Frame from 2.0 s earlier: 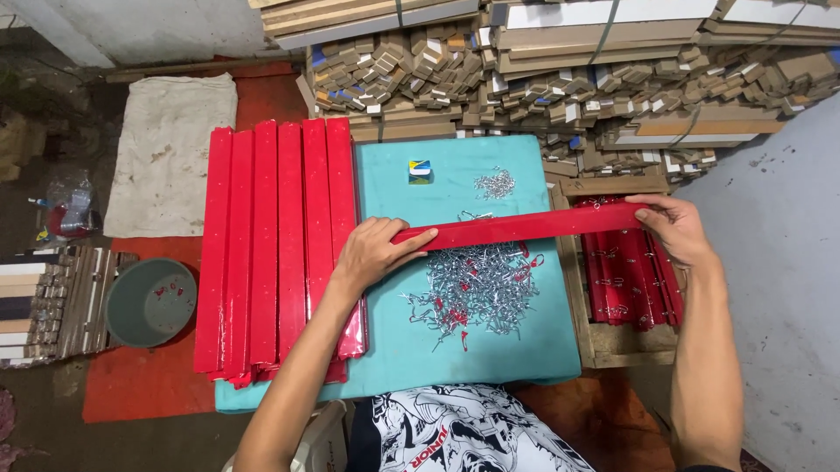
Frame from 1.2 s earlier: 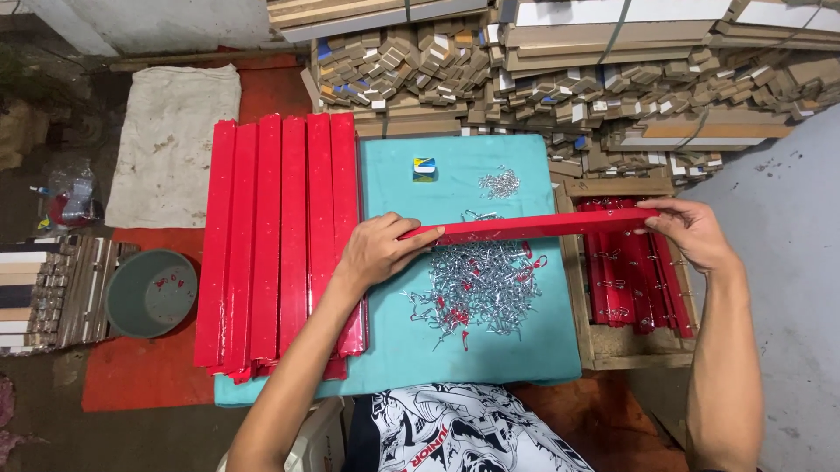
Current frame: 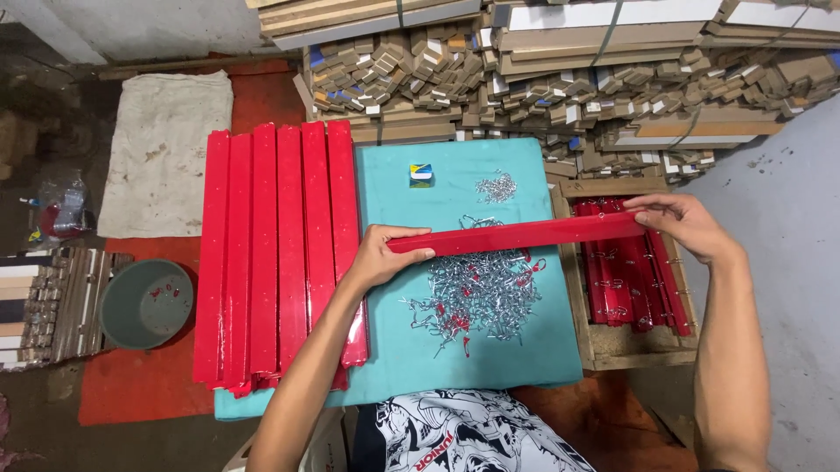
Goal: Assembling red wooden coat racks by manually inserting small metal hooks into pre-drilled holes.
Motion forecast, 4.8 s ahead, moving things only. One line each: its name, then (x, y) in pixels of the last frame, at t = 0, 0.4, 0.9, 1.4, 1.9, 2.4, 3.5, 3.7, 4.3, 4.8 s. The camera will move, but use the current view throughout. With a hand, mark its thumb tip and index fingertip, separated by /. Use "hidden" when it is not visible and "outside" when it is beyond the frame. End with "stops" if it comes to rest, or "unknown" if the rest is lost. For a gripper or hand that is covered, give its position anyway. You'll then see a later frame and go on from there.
long red wooden bar: (520, 235) (516, 239) (512, 237) (511, 234) (513, 238) (513, 240) (510, 238) (509, 234) (509, 227) (509, 220)
small metal screw eye: hidden hidden hidden hidden (431, 215) (426, 236) hidden hidden (416, 234) hidden
right hand: (636, 216)/(624, 207) (567, 169)/(565, 160) (496, 175)/(492, 171) (496, 172)/(499, 177) (442, 215)/(432, 218) (434, 235)/(430, 239) (428, 236)/(427, 238) (427, 236)/(426, 240) (420, 233)/(416, 238) (417, 228)/(426, 230)

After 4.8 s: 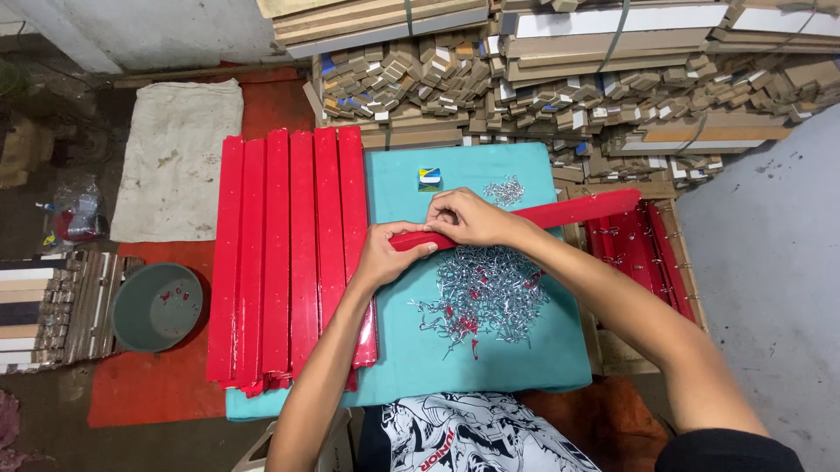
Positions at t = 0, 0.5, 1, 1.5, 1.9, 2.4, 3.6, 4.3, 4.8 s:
long red wooden bar: (518, 220) (518, 230) (516, 242) (522, 242) (521, 239) stops

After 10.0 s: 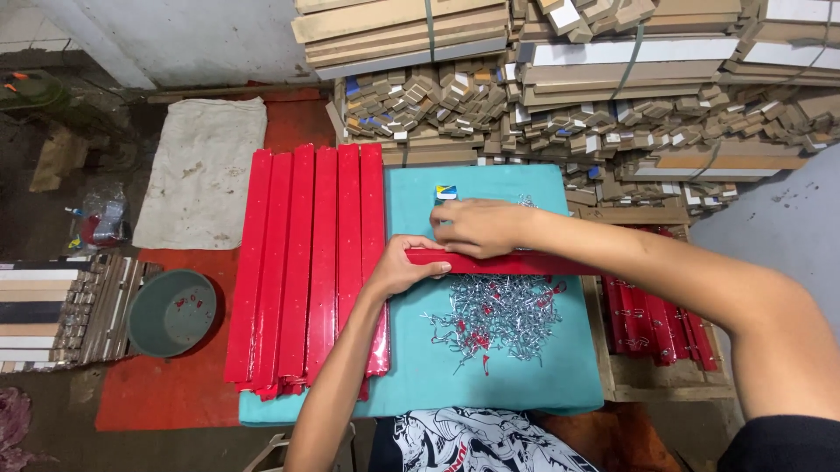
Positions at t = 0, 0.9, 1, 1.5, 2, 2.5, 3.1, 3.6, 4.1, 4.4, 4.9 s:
right hand: (446, 248)/(445, 244) (442, 244)/(457, 252) (437, 246)/(457, 258) (455, 242)/(451, 244) (444, 249)/(451, 251) (451, 245)/(446, 246) (438, 248)/(453, 251) (451, 245)/(446, 244) (454, 235)/(450, 244) (446, 244)/(449, 251) (435, 232)/(457, 241)

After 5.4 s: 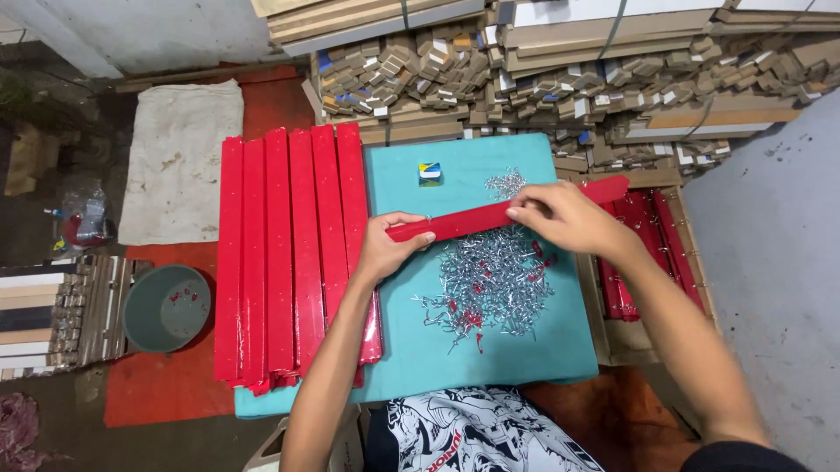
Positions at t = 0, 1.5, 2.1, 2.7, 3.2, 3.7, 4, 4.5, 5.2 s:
silver metal hook: hidden (524, 227) (441, 225) (431, 225) (416, 224) (400, 222) (399, 224) (398, 227) (426, 209)
right hand: (516, 217)/(517, 223) (532, 228)/(530, 226) (452, 235)/(446, 232) (438, 236)/(434, 228) (411, 230)/(411, 230) (400, 230)/(399, 226) (405, 222)/(406, 220) (401, 229)/(398, 227) (420, 211)/(414, 212)

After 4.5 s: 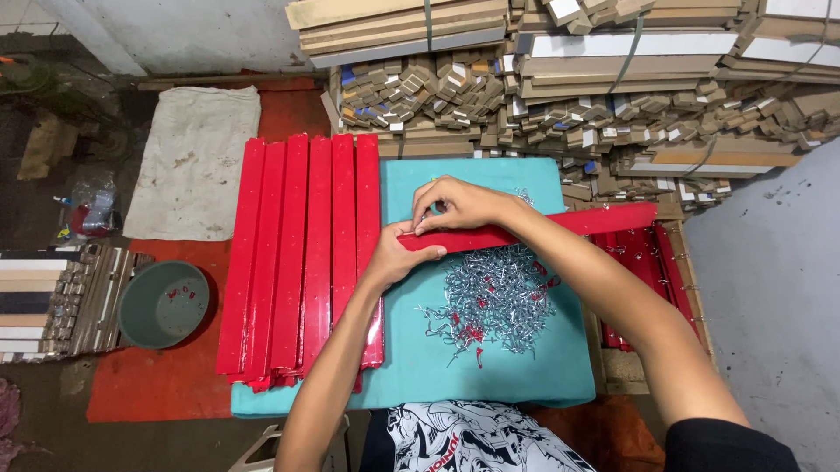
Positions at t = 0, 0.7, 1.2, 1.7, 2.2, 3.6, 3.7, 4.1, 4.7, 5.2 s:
long red wooden bar: (528, 228) (523, 234) (526, 238) (524, 231) (523, 228) (523, 242) (522, 241) (521, 248) (525, 236) (521, 232)
silver metal hook: (412, 232) (439, 218) (452, 226) (453, 226) (424, 236) (432, 220) (436, 221) (454, 228) (435, 228) (419, 229)
left hand: (446, 249)/(436, 230) (442, 251)/(427, 230) (441, 246)/(428, 234) (440, 243)/(425, 234) (440, 244)/(419, 233) (439, 248)/(421, 237) (439, 247)/(420, 237) (441, 248)/(424, 238) (438, 240)/(419, 232) (440, 239)/(420, 230)
right hand: (415, 234)/(412, 232) (433, 219)/(428, 220) (461, 232)/(454, 228) (461, 235)/(458, 233) (413, 240)/(409, 237) (417, 217)/(423, 198) (425, 218)/(426, 202) (465, 230)/(460, 224) (433, 252)/(447, 236) (400, 236)/(417, 207)

